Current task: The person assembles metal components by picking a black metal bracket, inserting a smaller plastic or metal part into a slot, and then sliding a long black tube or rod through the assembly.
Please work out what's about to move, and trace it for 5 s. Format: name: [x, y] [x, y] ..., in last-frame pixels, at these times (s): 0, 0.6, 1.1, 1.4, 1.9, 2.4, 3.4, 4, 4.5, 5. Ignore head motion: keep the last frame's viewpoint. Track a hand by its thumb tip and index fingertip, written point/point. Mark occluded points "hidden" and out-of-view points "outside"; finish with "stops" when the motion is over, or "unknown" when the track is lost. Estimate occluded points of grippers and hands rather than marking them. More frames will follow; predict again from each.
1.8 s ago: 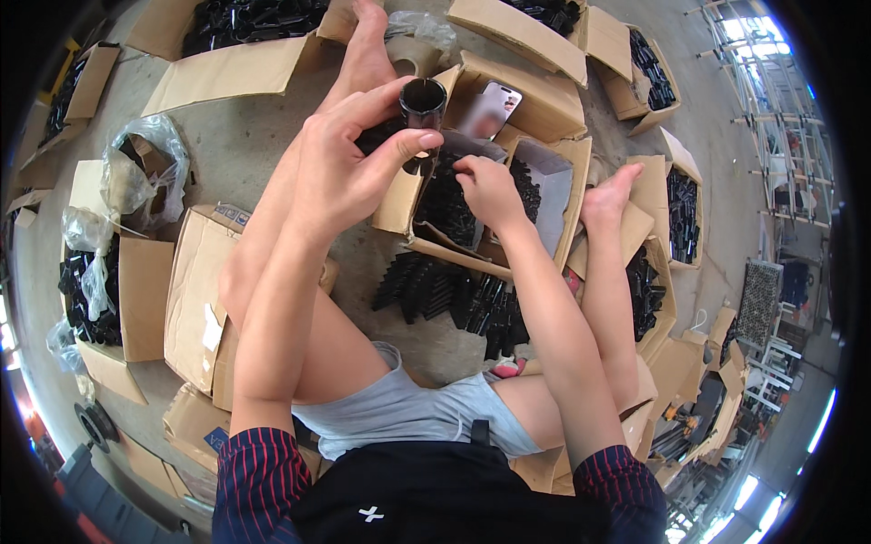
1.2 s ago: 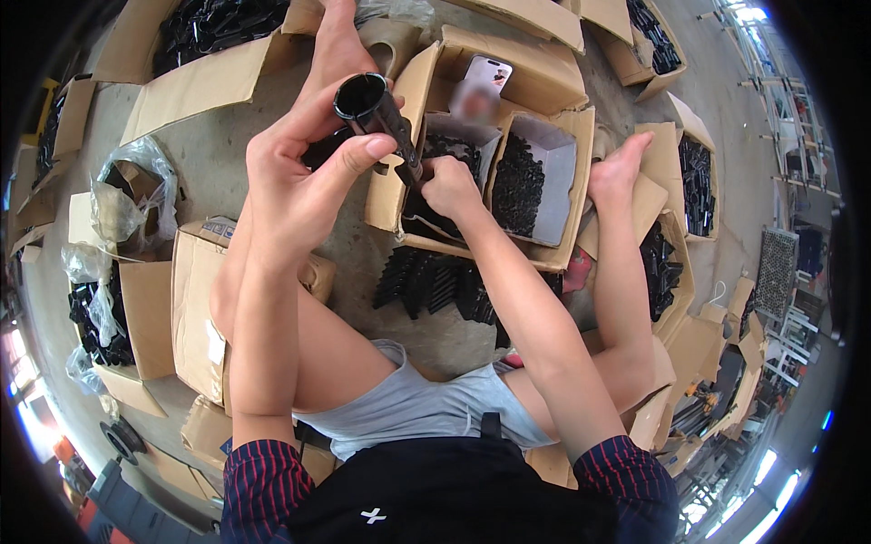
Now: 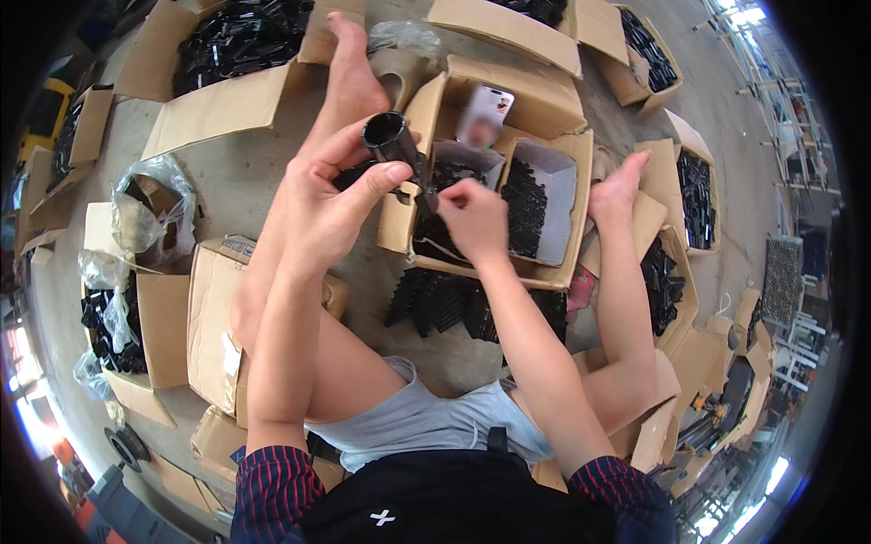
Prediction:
black metal pipe joint: [400, 156] [426, 171] [424, 166] [451, 200] [482, 233] [486, 241] [492, 238] [482, 222] stops
small black bolt: [441, 196] [457, 174] [445, 182] hidden hidden hidden hidden hidden hidden hidden
left hand: [409, 166]/[398, 125] [427, 172]/[436, 141] [433, 179]/[436, 147] [462, 216]/[444, 177] [471, 212]/[482, 226] [472, 214]/[485, 225] [468, 215]/[473, 216] [473, 221]/[467, 210] stops
right hand: [446, 199]/[449, 197] [462, 191]/[476, 188] [440, 203]/[458, 177] [446, 215]/[468, 199] [492, 226]/[488, 218] [540, 191]/[538, 187] [516, 207]/[520, 198] [497, 233]/[500, 227] stops

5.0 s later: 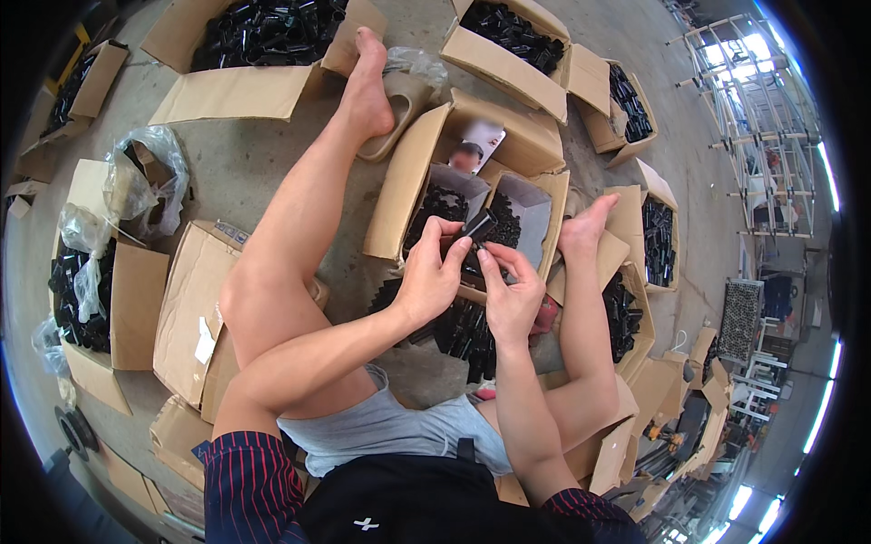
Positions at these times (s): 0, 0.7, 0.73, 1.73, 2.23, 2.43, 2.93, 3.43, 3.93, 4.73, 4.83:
black metal pipe joint: [474, 237] [475, 238] [475, 238] [477, 239] [476, 239] [478, 239] [476, 248] [509, 270] [506, 261] [418, 160] [420, 166]
left hand: [465, 240]/[458, 230] [469, 245]/[461, 234] [469, 245]/[461, 234] [469, 245]/[459, 232] [467, 244]/[460, 233] [469, 244]/[460, 234] [472, 241]/[467, 238] [495, 293]/[497, 279] [495, 295]/[500, 281] [383, 185]/[392, 141] [387, 188]/[397, 144]
right hand: [484, 254]/[489, 248] [484, 249]/[487, 249] [484, 248]/[490, 248] [486, 252]/[488, 252] [484, 252]/[487, 254] [487, 250]/[487, 253] [484, 263]/[485, 251] [534, 271]/[530, 259] [533, 268]/[539, 251] [493, 224]/[493, 220] [467, 226]/[469, 219]

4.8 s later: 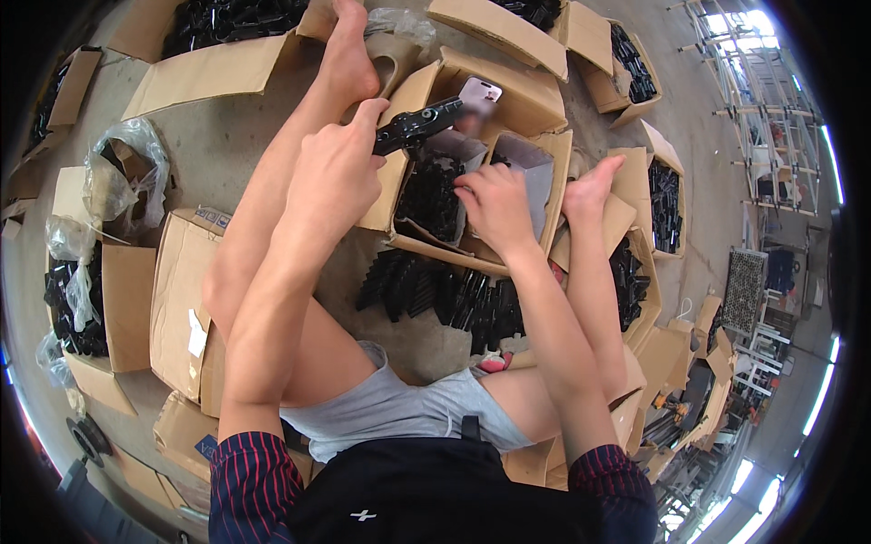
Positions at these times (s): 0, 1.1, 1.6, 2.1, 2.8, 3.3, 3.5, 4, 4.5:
black metal pipe joint: [408, 129] [400, 98] [445, 145] [454, 216] [456, 216] [450, 222] [451, 214] [444, 213] [452, 206]
left hand: [373, 155]/[381, 107] [372, 136]/[360, 83] [411, 173]/[415, 116] [427, 213]/[448, 153] [436, 210]/[446, 170] [430, 214]/[440, 181] [435, 220]/[444, 185] [431, 221]/[439, 186] [442, 218]/[447, 178]
right hand: [465, 192]/[466, 184] [453, 165]/[454, 166] [479, 195]/[480, 182] [464, 196]/[457, 189] [464, 201]/[461, 195] [459, 208]/[458, 203] [463, 212]/[463, 204] [455, 218]/[458, 210] [472, 211]/[475, 201]

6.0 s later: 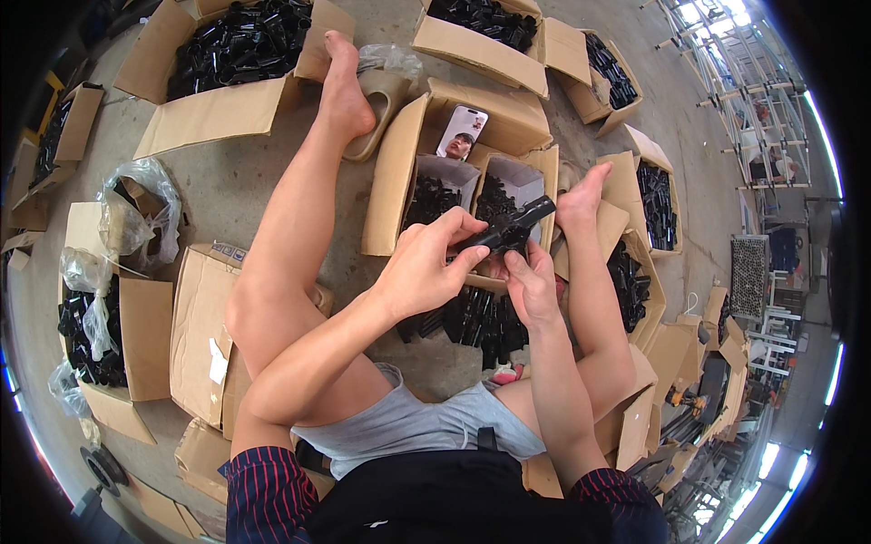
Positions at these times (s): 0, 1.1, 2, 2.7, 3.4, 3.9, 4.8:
black metal pipe joint: [506, 233] [355, 115] [398, 135] [434, 165] [452, 189] [453, 196] [469, 208]
left hand: [480, 251]/[475, 235] [360, 146]/[357, 145] [401, 167]/[398, 165] [437, 205]/[422, 193] [451, 224]/[437, 211] [455, 231]/[440, 216] [464, 241]/[451, 227]
right hand: [510, 252]/[502, 236] [491, 222]/[495, 216] [495, 208]/[492, 202] [447, 189]/[451, 184] [464, 212]/[463, 212] [461, 215]/[466, 226] [475, 228]/[472, 231]

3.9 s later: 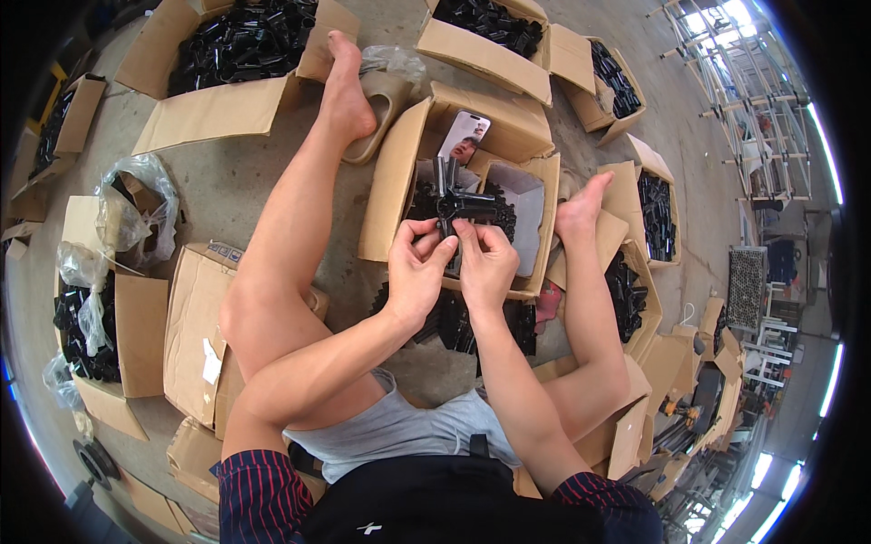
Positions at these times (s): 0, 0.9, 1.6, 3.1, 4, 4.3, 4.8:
black metal pipe joint: [452, 203] [468, 215] [469, 217] [478, 225] hidden hidden hidden
left hand: [453, 238]/[438, 223] [462, 248]/[449, 234] [464, 253]/[453, 238] [468, 261]/[458, 245] [485, 295]/[484, 279] [477, 275]/[476, 274] [435, 195]/[443, 202]
right hand: [459, 223]/[465, 233] [473, 236]/[470, 238] [478, 244]/[473, 244] [481, 249]/[478, 248] [631, 315]/[624, 309] [551, 300]/[546, 306] [442, 317]/[468, 297]

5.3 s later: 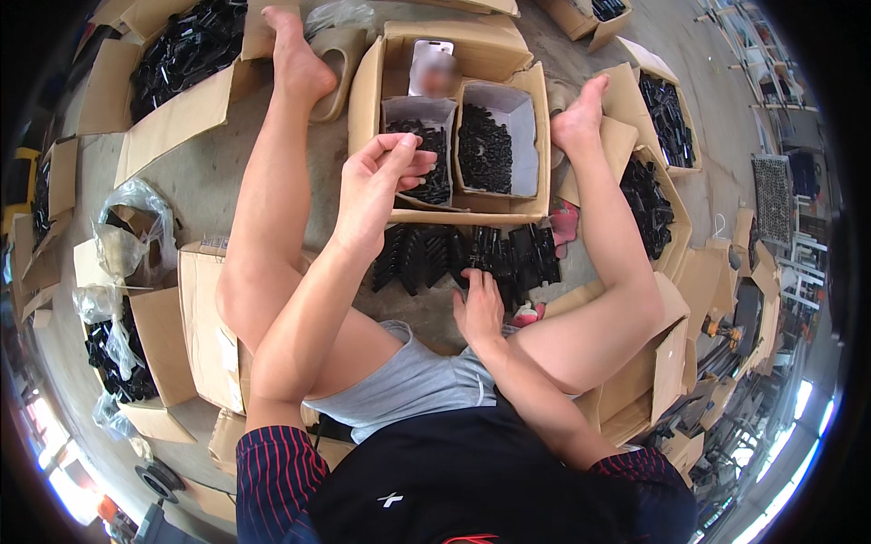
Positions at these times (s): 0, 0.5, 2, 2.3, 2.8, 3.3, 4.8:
black metal pipe joint: hidden [444, 285] [496, 212] [496, 210] [285, 78] [335, 86] [434, 131]
left hand: [409, 138]/[419, 143] [456, 187]/[456, 187] [487, 230]/[500, 216] [492, 234]/[501, 222] [291, 93]/[297, 77] [338, 104]/[344, 86] [441, 158]/[437, 139]
right hand: [457, 294]/[468, 276] [456, 299]/[466, 284] [536, 219]/[547, 206] [541, 221]/[555, 202] [417, 169]/[407, 163] [410, 160]/[406, 149] [461, 139]/[469, 134]

